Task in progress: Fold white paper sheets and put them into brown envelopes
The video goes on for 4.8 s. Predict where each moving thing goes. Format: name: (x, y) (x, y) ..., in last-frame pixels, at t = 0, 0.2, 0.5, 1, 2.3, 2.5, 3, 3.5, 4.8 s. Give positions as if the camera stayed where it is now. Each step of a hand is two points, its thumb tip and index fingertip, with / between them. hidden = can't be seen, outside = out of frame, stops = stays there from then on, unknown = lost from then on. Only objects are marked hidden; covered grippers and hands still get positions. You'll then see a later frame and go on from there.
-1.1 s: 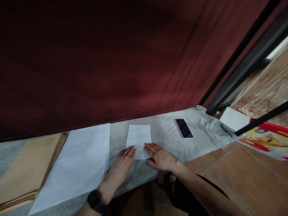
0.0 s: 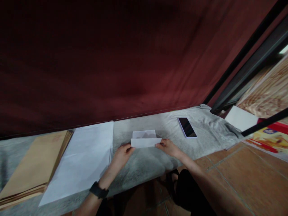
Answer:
folded white paper sheet: (145, 140) (145, 142) (146, 147) (138, 131) (146, 146) (149, 138) (143, 142) stops
left hand: (134, 149)/(136, 149) (135, 154)/(138, 152) (129, 163)/(140, 158) (127, 135)/(128, 140) (138, 135)/(138, 135) (135, 136)/(135, 133) (126, 139)/(127, 130) (146, 148)/(144, 138) (140, 143)/(140, 134)
right hand: (156, 147)/(156, 149) (155, 150)/(154, 150) (159, 156)/(152, 157) (158, 143)/(154, 139) (152, 140)/(150, 139) (157, 133)/(154, 132) (155, 144)/(157, 143) (154, 140)/(151, 143) (148, 141)/(149, 134)

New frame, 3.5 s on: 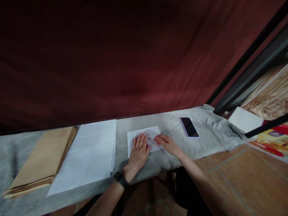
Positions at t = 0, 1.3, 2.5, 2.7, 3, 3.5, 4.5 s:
left hand: (147, 146)/(146, 136) (142, 141)/(142, 132) (139, 145)/(138, 135) (144, 149)/(145, 139) (145, 149)/(145, 139) (148, 150)/(145, 139) (151, 146)/(150, 134)
right hand: (156, 138)/(153, 142) (150, 139)/(151, 133) (154, 140)/(154, 131) (148, 146)/(148, 137) (157, 140)/(158, 133) (160, 138)/(160, 138) (157, 132)/(157, 134)

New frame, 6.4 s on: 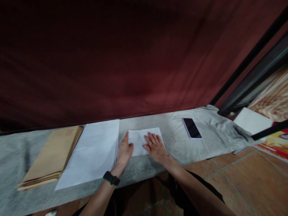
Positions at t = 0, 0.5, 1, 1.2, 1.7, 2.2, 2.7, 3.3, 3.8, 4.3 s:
left hand: (130, 143)/(129, 132) (146, 142)/(143, 134) (141, 143)/(137, 135) (140, 144)/(138, 135) (143, 143)/(138, 135) (142, 144)/(138, 135) (143, 142)/(141, 133) (136, 143)/(132, 135) (130, 140)/(128, 132) (137, 140)/(136, 141)
right hand: (145, 146)/(145, 137) (149, 143)/(147, 135) (155, 135)/(157, 129) (143, 139)/(143, 132) (154, 136)/(154, 129) (146, 144)/(146, 135) (152, 142)/(152, 133) (160, 136)/(161, 131) (159, 136)/(158, 136) (160, 129)/(159, 131)

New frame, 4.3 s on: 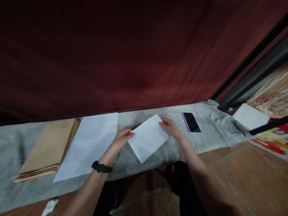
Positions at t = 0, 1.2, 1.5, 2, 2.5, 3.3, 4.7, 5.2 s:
folded white paper sheet: (148, 137) (141, 136) (141, 143) (141, 142) (141, 141) (141, 138) (139, 132) (139, 132)
left hand: (137, 134)/(135, 135) (132, 144)/(130, 145) (140, 136)/(142, 131) (139, 132)/(140, 125) (148, 132)/(151, 125) (134, 158)/(138, 151) (128, 132)/(127, 132) (128, 132)/(126, 131)
right hand: (160, 123)/(159, 125) (156, 147)/(148, 144) (156, 149)/(150, 149) (156, 154)/(147, 147) (156, 153)/(147, 146) (154, 152)/(148, 148) (147, 129)/(147, 125) (140, 136)/(142, 128)

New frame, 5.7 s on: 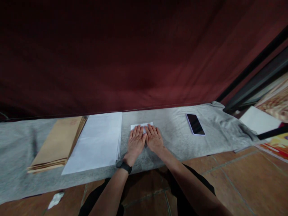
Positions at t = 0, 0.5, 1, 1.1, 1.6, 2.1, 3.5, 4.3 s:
folded white paper sheet: (142, 131) (143, 130) (144, 126) (143, 125) (143, 126) (145, 133) stops
left hand: (144, 136)/(143, 128) (145, 136)/(142, 128) (148, 136)/(145, 126) (144, 133)/(144, 125) (138, 130)/(136, 128) (135, 137)/(133, 130) (146, 137)/(143, 129) (145, 138)/(143, 130)
right hand: (147, 135)/(145, 128) (156, 129)/(155, 127) (152, 126)/(151, 127) (151, 124)/(149, 125) (151, 129)/(150, 126) (155, 129)/(155, 122) (149, 137)/(147, 129) (158, 133)/(159, 125)

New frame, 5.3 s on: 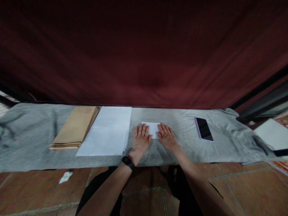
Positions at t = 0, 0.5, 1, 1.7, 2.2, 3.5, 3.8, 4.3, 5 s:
left hand: (150, 136)/(148, 127) (150, 136)/(152, 128) (149, 132)/(150, 124) (145, 133)/(143, 124) (144, 133)/(143, 124) (143, 123)/(144, 124) (144, 126)/(144, 120) (143, 127)/(145, 120) (153, 138)/(149, 128)
right hand: (159, 133)/(159, 126) (159, 133)/(160, 125) (153, 132)/(152, 125) (159, 133)/(161, 125) (164, 132)/(164, 124) (164, 123)/(162, 125) (163, 125)/(162, 126) (151, 136)/(150, 127) (154, 137)/(152, 129)

